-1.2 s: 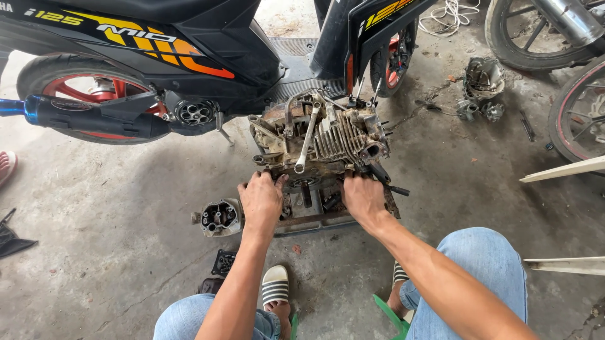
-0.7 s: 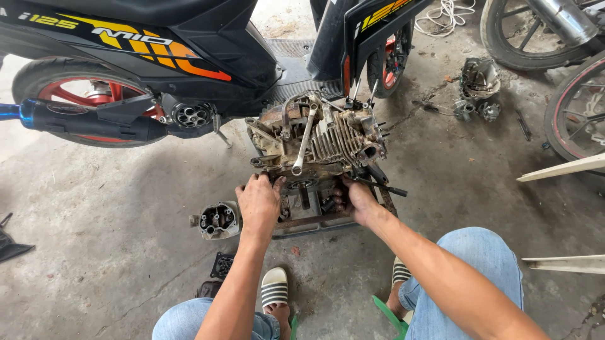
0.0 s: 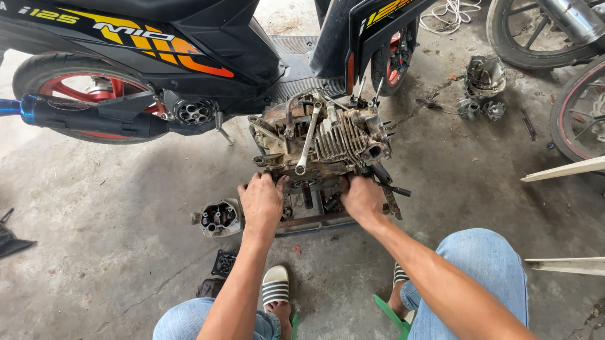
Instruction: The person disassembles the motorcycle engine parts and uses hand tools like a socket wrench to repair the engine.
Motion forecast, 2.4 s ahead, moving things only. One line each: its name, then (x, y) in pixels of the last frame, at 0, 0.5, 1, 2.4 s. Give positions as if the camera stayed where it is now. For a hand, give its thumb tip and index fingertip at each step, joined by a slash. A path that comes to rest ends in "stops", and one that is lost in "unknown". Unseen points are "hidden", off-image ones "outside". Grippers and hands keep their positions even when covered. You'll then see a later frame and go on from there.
right hand: (348, 190)/(352, 200) (343, 180)/(345, 191) (348, 190)/(350, 201) (344, 177)/(345, 195)

